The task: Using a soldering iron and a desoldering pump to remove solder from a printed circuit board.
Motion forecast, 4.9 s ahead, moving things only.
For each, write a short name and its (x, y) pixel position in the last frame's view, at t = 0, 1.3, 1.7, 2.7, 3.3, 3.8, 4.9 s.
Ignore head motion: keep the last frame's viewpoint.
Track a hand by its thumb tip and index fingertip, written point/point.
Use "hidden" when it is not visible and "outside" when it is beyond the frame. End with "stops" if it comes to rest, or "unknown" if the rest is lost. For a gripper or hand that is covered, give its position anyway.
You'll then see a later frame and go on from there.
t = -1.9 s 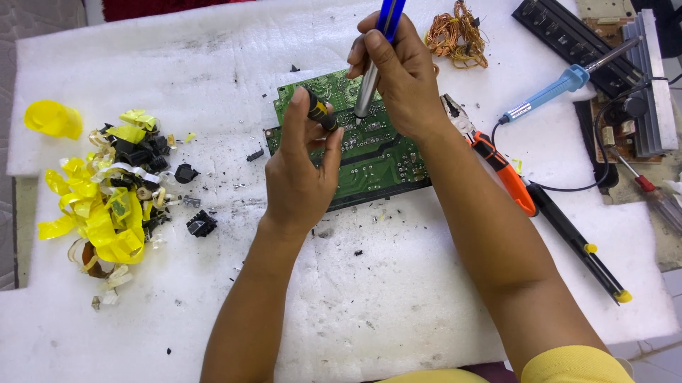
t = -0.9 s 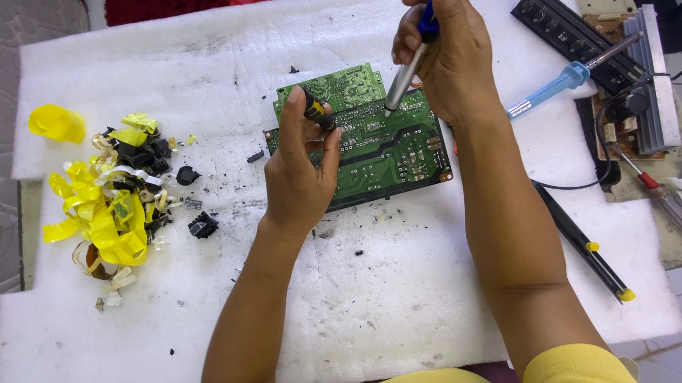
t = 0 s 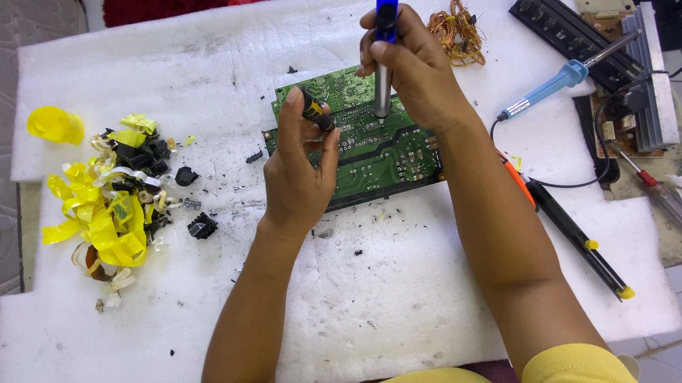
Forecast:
blue and silver desoldering pump: (385, 37) (409, 21) (418, 33) (402, 37) (382, 49) (364, 46) (400, 51)
right hand: (376, 51)/(363, 25) outside outside/(406, 17) (414, 7)/(404, 22) (395, 17)/(358, 16) (365, 42)/(345, 30) (473, 9)/(387, 48)

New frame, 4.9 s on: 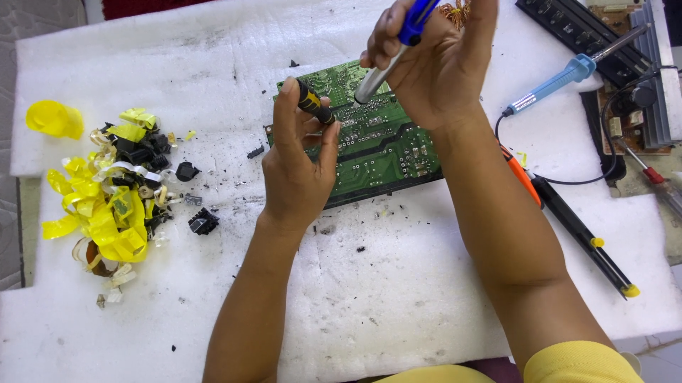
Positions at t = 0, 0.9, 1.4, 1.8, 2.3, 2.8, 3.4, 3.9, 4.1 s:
blue and silver desoldering pump: (405, 43) (474, 100) (493, 121) (488, 121) (488, 120) (480, 130) (468, 140) (463, 134) (476, 123)
black and yellow screwdriver: (315, 107) (356, 127) (292, 153) (305, 154) (333, 125) (329, 143) (334, 143) stops
left hand: (335, 127)/(286, 91) (368, 145)/(340, 116) (324, 161)/(236, 147) (336, 165)/(252, 146) (348, 143)/(301, 103) (344, 156)/(297, 123) (348, 156)/(307, 124) stops
right hand: outside/(391, 40) (483, 83)/(459, 93) (520, 106)/(478, 111) (513, 107)/(475, 113) (515, 107)/(477, 111) (494, 129)/(470, 128) (455, 149)/(451, 131) (450, 140)/(447, 125) (485, 122)/(473, 102)

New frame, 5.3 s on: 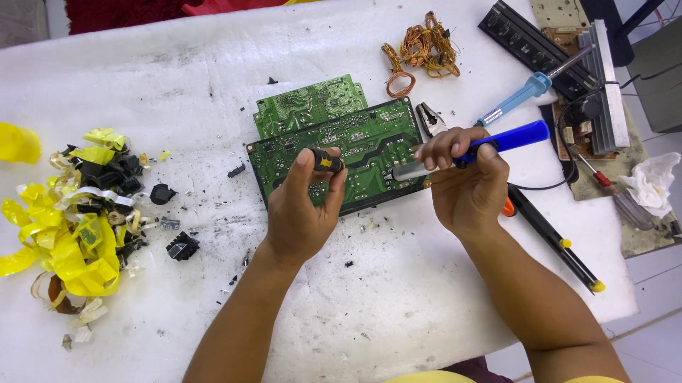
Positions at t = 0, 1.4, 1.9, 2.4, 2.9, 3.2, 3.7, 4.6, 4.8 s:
blue and silver desoldering pump: (465, 154) (480, 151) (463, 154) (460, 155) (446, 160) (446, 160) (473, 143) (445, 167) (437, 167)
right hand: (487, 149)/(460, 153) (562, 151)/(475, 162) (476, 146)/(453, 150) (473, 147)/(453, 149) (427, 169)/(421, 146) (435, 166)/(427, 150) (565, 149)/(462, 146) (448, 159)/(436, 173) (444, 161)/(428, 175)

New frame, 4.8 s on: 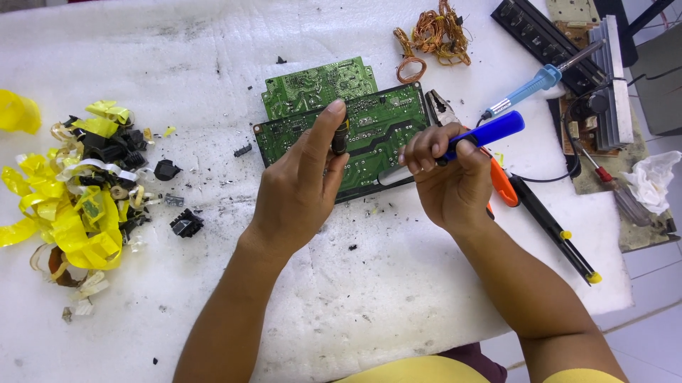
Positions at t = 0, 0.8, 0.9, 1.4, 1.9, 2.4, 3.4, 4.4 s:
blue and silver desoldering pump: (450, 150) (420, 162) (421, 158) (435, 80) (418, 104) (400, 114) (368, 129) (388, 123)
black and yellow screwdriver: (340, 135) (342, 136) (342, 136) (303, 120) (284, 113) (281, 111) (286, 114) (286, 113)
left hand: (347, 156)/(335, 116) (347, 157)/(337, 116) (346, 156)/(338, 118) (318, 147)/(286, 99) (299, 140)/(267, 89) (295, 140)/(262, 84) (297, 139)/(270, 88) (300, 140)/(271, 89)
right hand: (457, 144)/(439, 158) (399, 169)/(392, 157) (405, 163)/(396, 153) (448, 65)/(428, 60) (492, 91)/(409, 115) (402, 113)/(390, 119) (347, 134)/(342, 122) (422, 106)/(383, 130)

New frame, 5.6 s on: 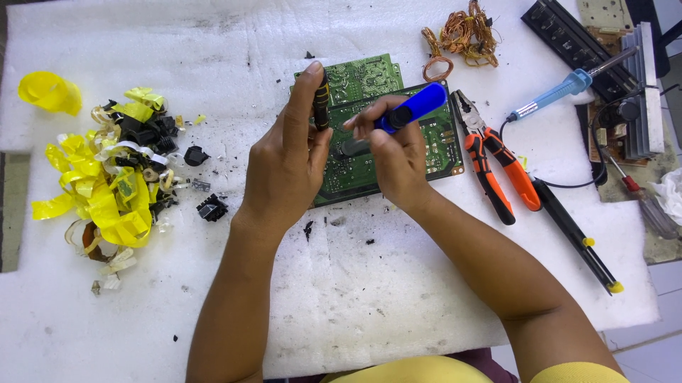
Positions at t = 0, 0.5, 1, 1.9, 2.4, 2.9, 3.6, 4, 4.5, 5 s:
blue and silver desoldering pump: (391, 121) (407, 107) (404, 101) (397, 129) (387, 132) (372, 139) (495, 71) (516, 68) (487, 72) (464, 78)
right hand: (371, 131)/(368, 117) (389, 105)/(398, 82) (400, 103)/(387, 83) (398, 121)/(376, 115) (389, 128)/(369, 124) (354, 152)/(349, 133) (602, 63)/(493, 71) (578, 48)/(516, 58) (505, 52)/(485, 63) (475, 63)/(454, 73)

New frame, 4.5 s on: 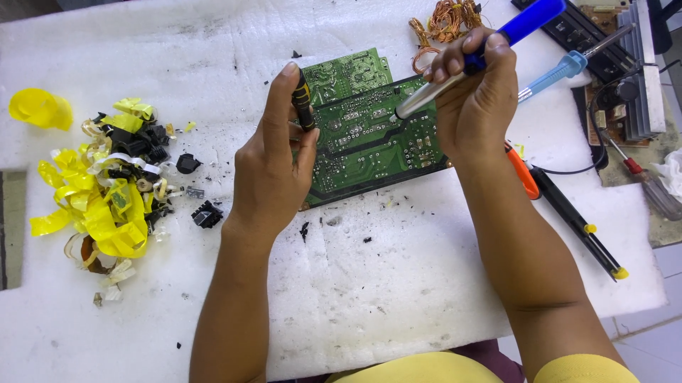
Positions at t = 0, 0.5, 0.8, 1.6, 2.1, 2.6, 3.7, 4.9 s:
blue and silver desoldering pump: (473, 62) (450, 69) (432, 75) (470, 47) (505, 55) (460, 59) (436, 63) (464, 59)
black and yellow screwdriver: (304, 105) (303, 105) (309, 109) (345, 125) (348, 126) (349, 127) stops
left hand: (315, 135)/(286, 81) (316, 135)/(287, 80) (326, 133)/(288, 90) (355, 144)/(337, 110) (356, 142)/(342, 112) (356, 143)/(343, 112) stops
right hand: (490, 40)/(470, 52) (460, 53)/(440, 65) (438, 72)/(418, 64) (480, 39)/(470, 15) (607, 34)/(499, 61) (472, 42)/(449, 53) (430, 61)/(421, 43) (474, 46)/(454, 46)

